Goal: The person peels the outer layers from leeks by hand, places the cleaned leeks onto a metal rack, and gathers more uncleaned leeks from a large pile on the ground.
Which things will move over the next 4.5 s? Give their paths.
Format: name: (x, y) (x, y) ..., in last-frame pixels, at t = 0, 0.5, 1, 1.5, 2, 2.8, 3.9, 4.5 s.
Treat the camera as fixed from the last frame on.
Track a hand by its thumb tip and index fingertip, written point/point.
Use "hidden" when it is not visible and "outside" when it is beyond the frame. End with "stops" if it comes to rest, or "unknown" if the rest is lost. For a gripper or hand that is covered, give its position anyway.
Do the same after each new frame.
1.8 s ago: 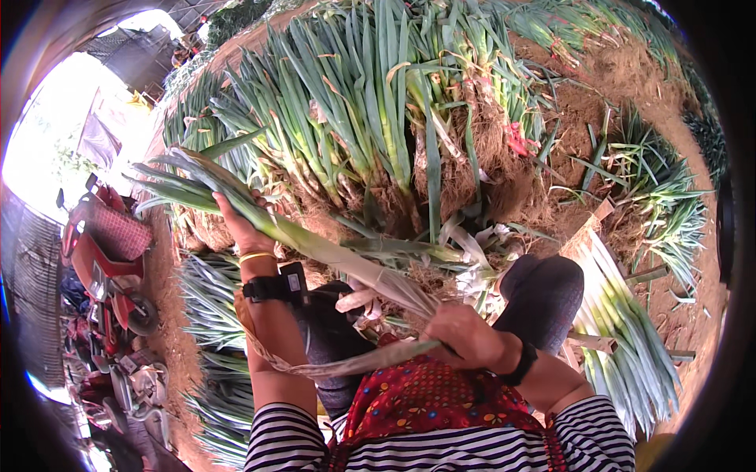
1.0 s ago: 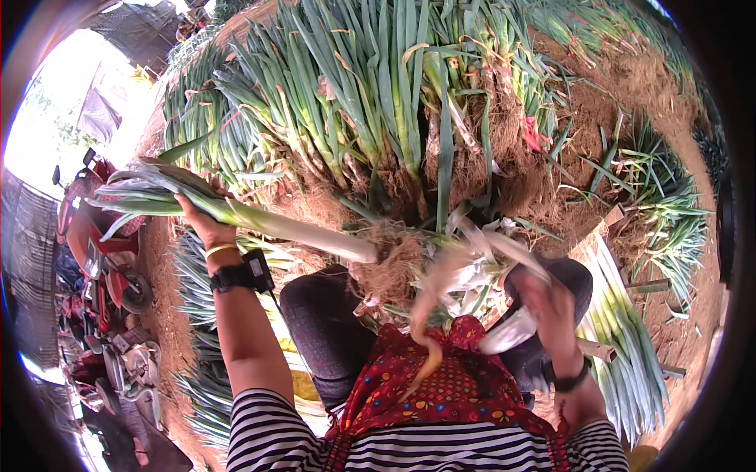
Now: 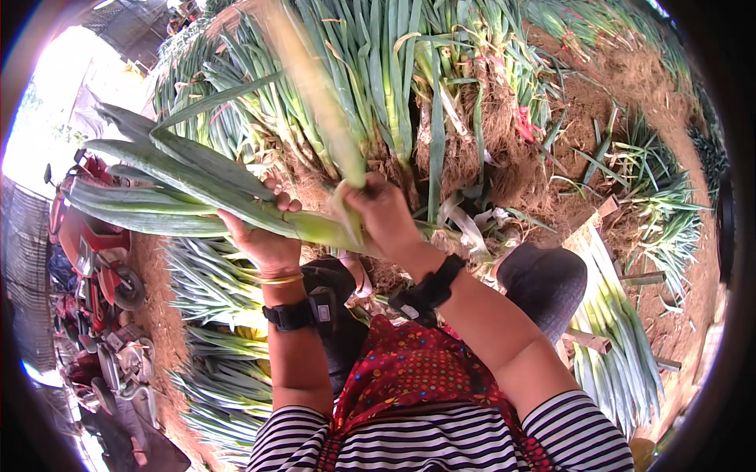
large leek with white stalk: (305, 225) (260, 226) (252, 225) (264, 219) (238, 205) (242, 222) (286, 203) (266, 217)
long yellowed leek leaf: (337, 136) (441, 175) (558, 203) (593, 217) (475, 180) hidden hidden hidden
left hand: (215, 212)/(245, 168) (179, 199)/(211, 164) (174, 194)/(205, 168) (189, 176)/(224, 157) (149, 204)/(174, 180) (161, 187)/(193, 168) (209, 183)/(233, 170) (230, 195)/(234, 193)
right hand: (344, 192)/(345, 191) (447, 211)/(446, 227) (543, 284)/(528, 297) (562, 334)/(550, 329) (480, 280)/(495, 243) (424, 327)/(430, 321) (320, 215)/(321, 177) (474, 121)/(465, 125)

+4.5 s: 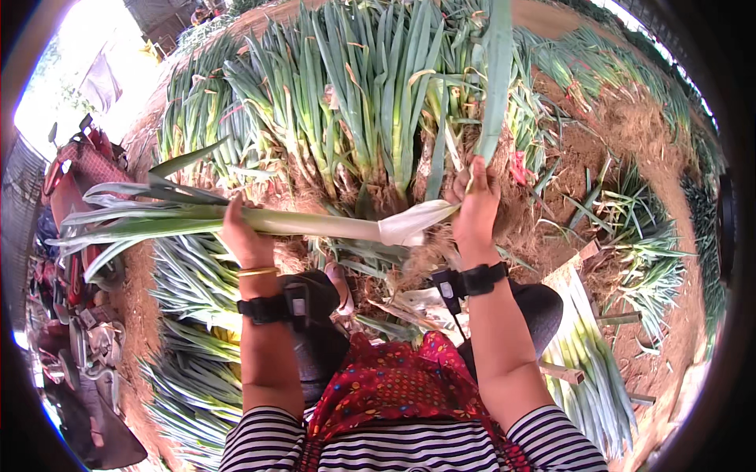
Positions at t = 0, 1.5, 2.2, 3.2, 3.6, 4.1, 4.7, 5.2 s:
large leek with white stalk: (269, 221) (299, 223) (290, 222) (279, 216) (260, 233) (252, 224) (260, 232) (279, 229)
long green leek leaf: (494, 112) (386, 206) stops
white leek sheath: hidden hidden (370, 230) (443, 259) (437, 280) hidden hidden hidden
left hand: (239, 193)/(243, 192) (240, 194)/(268, 183) (224, 197)/(260, 159) (275, 184)/(277, 193) (215, 190)/(231, 194) (177, 169)/(202, 156) (181, 205)/(221, 184) (217, 199)/(244, 181)
right hand: (476, 160)/(467, 162) (336, 247)/(337, 210) (383, 220)/(374, 241) (472, 232)/(457, 233) (444, 247)/(455, 233) (380, 294)/(372, 277) (422, 262)/(415, 267) (375, 249)/(383, 219)

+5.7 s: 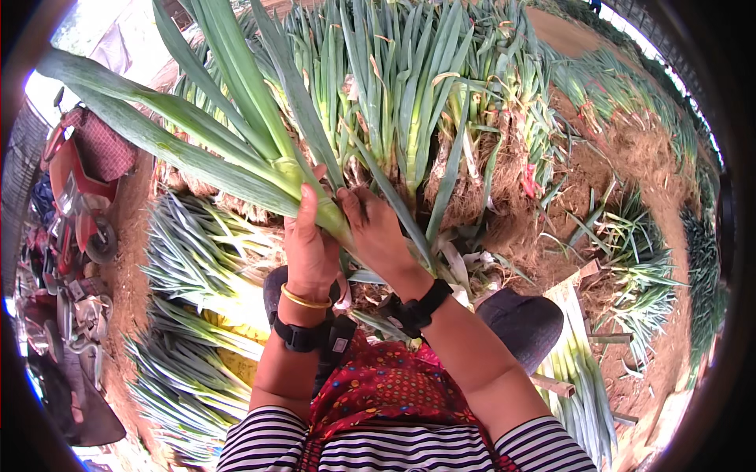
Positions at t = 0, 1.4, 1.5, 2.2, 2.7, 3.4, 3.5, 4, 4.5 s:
large leek with white stalk: (331, 218) (283, 230) (286, 229) (249, 234) (200, 213) (242, 202) (243, 199) (238, 197) (245, 189)
green leek leaf with white sheath: (317, 136) (451, 208) (452, 208) (484, 238) (465, 273) (449, 288) stops
thin pointed white leek skin: hidden hidden hidden hidden hidden (361, 242) (365, 246) (370, 255) (382, 253)
left hand: (298, 187)/(315, 169) (225, 218)/(251, 191) (255, 216)/(271, 192) (274, 212)/(271, 218) (218, 197)/(221, 196) (298, 203)/(282, 204) (296, 202)/(286, 206) (289, 224)/(288, 211) (265, 171)/(265, 184)
right hand: (341, 193)/(348, 204) (395, 232)/(394, 234) (394, 232)/(392, 233) (472, 236)/(463, 232) (406, 289)/(410, 264) (370, 276)/(369, 268) (371, 274)/(368, 275) (382, 277)/(367, 283) (378, 282)/(372, 284)

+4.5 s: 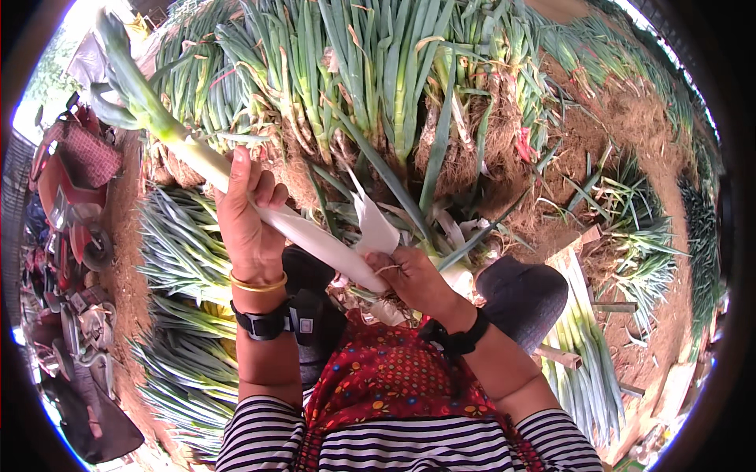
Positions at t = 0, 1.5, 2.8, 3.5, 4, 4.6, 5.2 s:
large leek with white stalk: (219, 172) (226, 138) (320, 117) (311, 133) (286, 163) (188, 217) (232, 248)
left hand: (238, 150)/(240, 165) (249, 134)/(255, 123) (382, 200)/(330, 160) (370, 233)/(336, 174) (355, 248)/(332, 167) (220, 257)/(209, 205) (184, 228)/(204, 223)
right hand: (370, 258)/(365, 261) (419, 242)/(420, 226) (357, 144)/(353, 115) (434, 210)/(433, 187) (344, 271)/(358, 230) (337, 291)/(338, 268) (257, 265)/(264, 230)

